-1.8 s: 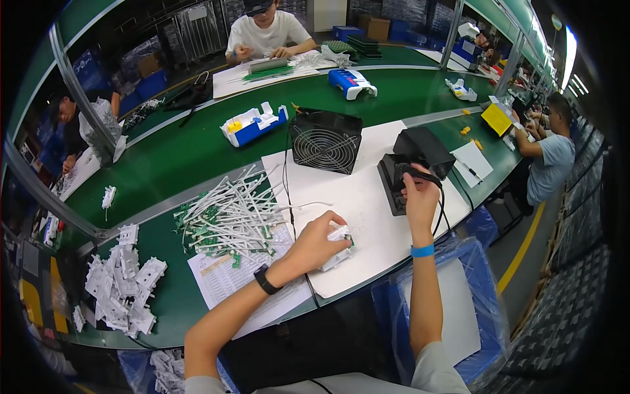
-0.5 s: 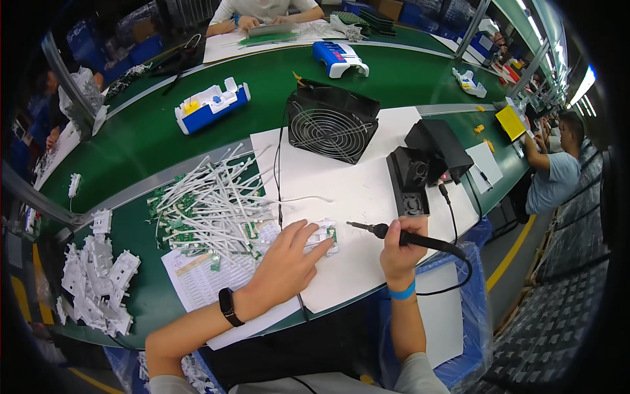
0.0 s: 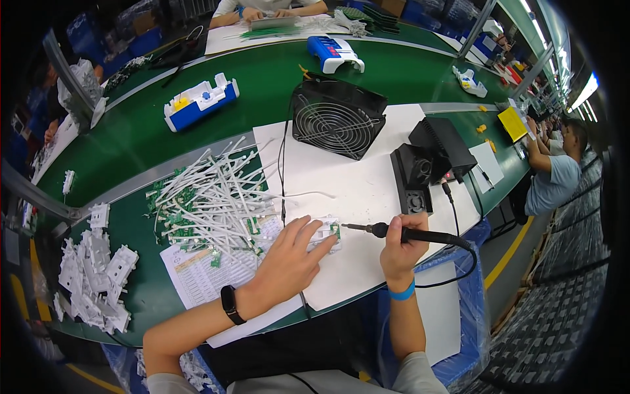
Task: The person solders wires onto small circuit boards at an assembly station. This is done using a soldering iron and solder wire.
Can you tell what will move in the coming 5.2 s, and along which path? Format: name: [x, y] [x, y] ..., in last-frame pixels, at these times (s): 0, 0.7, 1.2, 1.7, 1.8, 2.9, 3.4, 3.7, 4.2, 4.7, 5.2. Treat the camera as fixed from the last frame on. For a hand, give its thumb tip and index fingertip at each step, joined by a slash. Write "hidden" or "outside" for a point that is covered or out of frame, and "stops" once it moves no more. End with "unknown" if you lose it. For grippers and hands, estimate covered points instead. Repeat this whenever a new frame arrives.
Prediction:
black soldering iron: [394, 231] [389, 233] [391, 234] [391, 232] [391, 232] [401, 248] [393, 246] [397, 241] [407, 237] [394, 224] [384, 237]
right hand: [390, 217]/[397, 224] [382, 219]/[392, 225] [383, 219]/[393, 225] [385, 219]/[393, 225] [386, 218]/[392, 224] [402, 233]/[403, 242] [386, 231]/[392, 237] [394, 225]/[397, 234] [407, 222]/[409, 229] [385, 224]/[397, 217] [375, 228]/[383, 231]

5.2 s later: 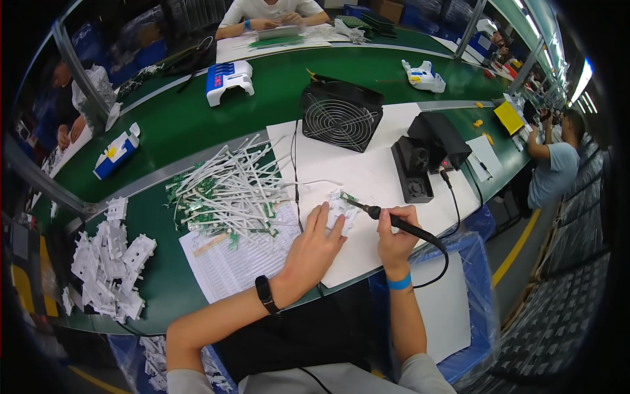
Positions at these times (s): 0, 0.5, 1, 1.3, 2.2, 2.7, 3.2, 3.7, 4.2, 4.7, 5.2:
black soldering iron: [388, 218] [385, 215] [384, 218] [399, 222] [397, 222] [441, 229] [433, 158] [431, 154] [428, 160] stops
white plastic housing with wired board: [342, 210] [340, 209] [340, 210] [341, 209] [340, 210] [342, 208] [343, 209] [341, 211] [326, 208] [150, 133] [150, 133]
left hand: [340, 239]/[340, 218] [342, 239]/[340, 216] [342, 239]/[341, 217] [341, 238]/[339, 217] [343, 239]/[338, 216] [342, 238]/[340, 217] [343, 239]/[341, 217] [343, 238]/[342, 216] [327, 226]/[323, 199] [184, 143]/[160, 125] [121, 230]/[105, 230]
right hand: [379, 210]/[387, 213] [380, 208]/[387, 211] [377, 210]/[386, 212] [397, 212]/[402, 218] [395, 211]/[399, 218] [443, 217]/[443, 224] [426, 154]/[430, 156] [422, 152]/[429, 151] [411, 194]/[419, 191] [312, 251]/[315, 247] [237, 152]/[245, 145]

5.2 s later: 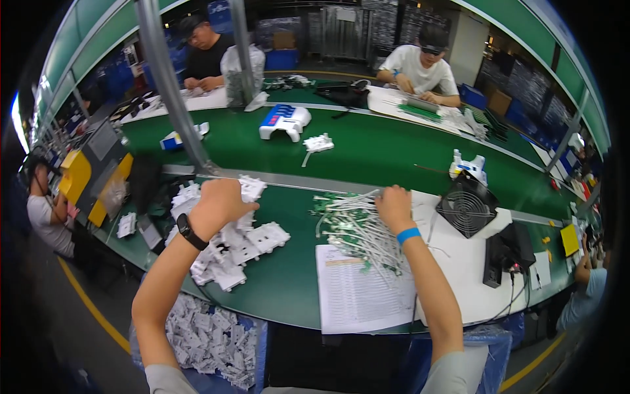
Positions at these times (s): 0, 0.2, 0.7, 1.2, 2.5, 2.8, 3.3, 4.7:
black soldering iron: [508, 256] [508, 256] [508, 256] [508, 256] [508, 256] [508, 256] [508, 256] [496, 274]
white plastic housing: hidden [240, 210] [266, 183] [343, 218] [369, 290] [371, 298] [412, 255] [444, 274]
small green circuit board with white wire: hidden [380, 192] [433, 177] [365, 258] [390, 299] [389, 300] [423, 259] [449, 270]
left hand: [256, 208]/[234, 198] [244, 227]/[230, 208] [261, 188]/[255, 186] [342, 235]/[336, 214] [363, 300]/[372, 262] [384, 297]/[385, 282] [414, 249]/[412, 242] [433, 289]/[448, 275]
right hand: [379, 198]/[386, 195] [380, 190]/[386, 189] [431, 181]/[434, 171] [378, 243]/[374, 246] [392, 286]/[391, 285] [389, 292]/[392, 294] [422, 280]/[425, 264] [495, 268]/[498, 270]

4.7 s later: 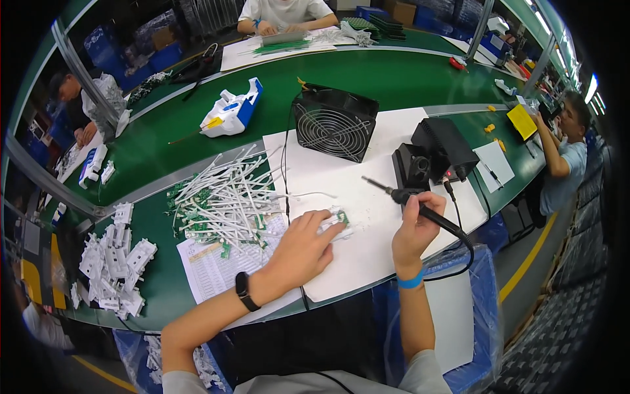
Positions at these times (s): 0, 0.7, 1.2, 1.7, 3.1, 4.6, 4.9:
black soldering iron: [413, 203] [391, 223] [385, 232] [385, 232] [386, 243] [392, 223] [397, 222]
white plastic housing: [334, 224] [323, 229] [321, 229] [320, 229] [319, 231] [327, 223] [330, 228]
small green circuit board with white wire: [341, 217] [331, 223] [329, 225] [329, 225] [326, 228] [334, 215] [337, 218]
left hand: [327, 246]/[339, 225] [317, 249]/[328, 230] [314, 249]/[328, 232] [313, 249]/[327, 231] [307, 249]/[322, 231] [332, 246]/[333, 226] [323, 247]/[330, 227]
right hand: [408, 196]/[415, 196] [399, 210]/[396, 218] [387, 220]/[389, 227] [386, 220]/[388, 227] [383, 229]/[386, 236] [385, 223]/[397, 219] [393, 221]/[402, 219]

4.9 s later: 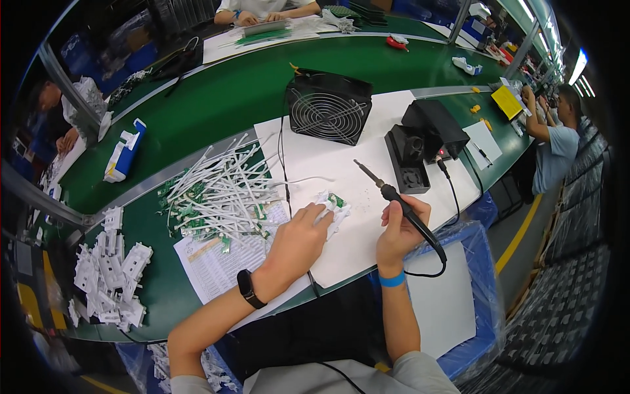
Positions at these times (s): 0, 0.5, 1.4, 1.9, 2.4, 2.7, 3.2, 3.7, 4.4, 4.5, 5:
black soldering iron: [398, 201] [392, 217] [383, 212] [384, 212] [400, 217] [397, 219] [399, 218] [412, 222] [426, 147] stops
white plastic housing: [330, 212] [324, 211] [312, 212] [312, 212] [313, 211] [315, 211] [317, 210] [316, 208] [322, 208] [320, 210] [301, 236]
small green circuit board with white wire: [337, 201] [331, 200] [319, 201] [320, 201] [320, 201] [322, 201] [324, 200] [322, 198] [328, 198] [326, 198] [302, 223]
left hand: [324, 231]/[331, 211] [333, 240]/[332, 215] stops
right hand: [394, 200]/[402, 197] [391, 203]/[394, 211] [381, 200]/[386, 210] [383, 198]/[387, 208] [404, 204]/[404, 213] [400, 205]/[400, 214] [402, 203]/[402, 214] [422, 208]/[419, 220] [420, 141]/[424, 144] [418, 142]/[422, 143] [409, 172]/[420, 174]

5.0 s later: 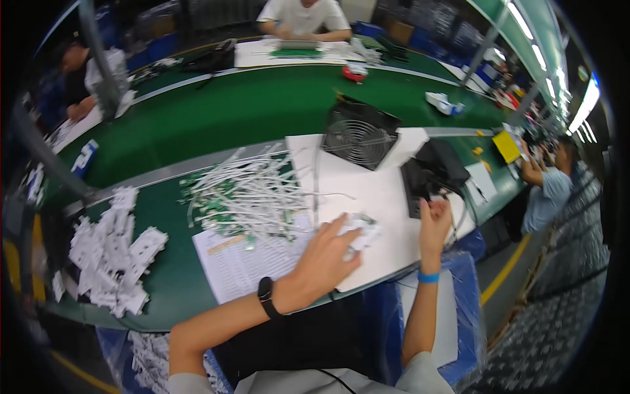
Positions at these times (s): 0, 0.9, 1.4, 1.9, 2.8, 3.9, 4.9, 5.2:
white plastic housing: [360, 232] [121, 157] stops
white plastic housing: [124, 198] [124, 198] [136, 190] [147, 178] [225, 207] [239, 210] [241, 238] [245, 212]
small green circuit board with white wire: [362, 223] [116, 169] stops
small green circuit board with white wire: hidden hidden [198, 178] [195, 178] [225, 170] [239, 187] [261, 231] [268, 207]
left hand: [354, 253]/[355, 227] [166, 163]/[150, 154] [142, 198]/[129, 190] [152, 200]/[138, 143] [222, 228]/[209, 172] [234, 224]/[225, 178] [249, 235]/[251, 206] [256, 204]/[255, 191]
right hand: [420, 201]/[429, 204] [245, 220]/[250, 211] [204, 182]/[201, 176] [203, 180]/[199, 175] [231, 169]/[226, 162] [241, 188]/[248, 180] [259, 225]/[256, 219] [285, 215]/[282, 208]

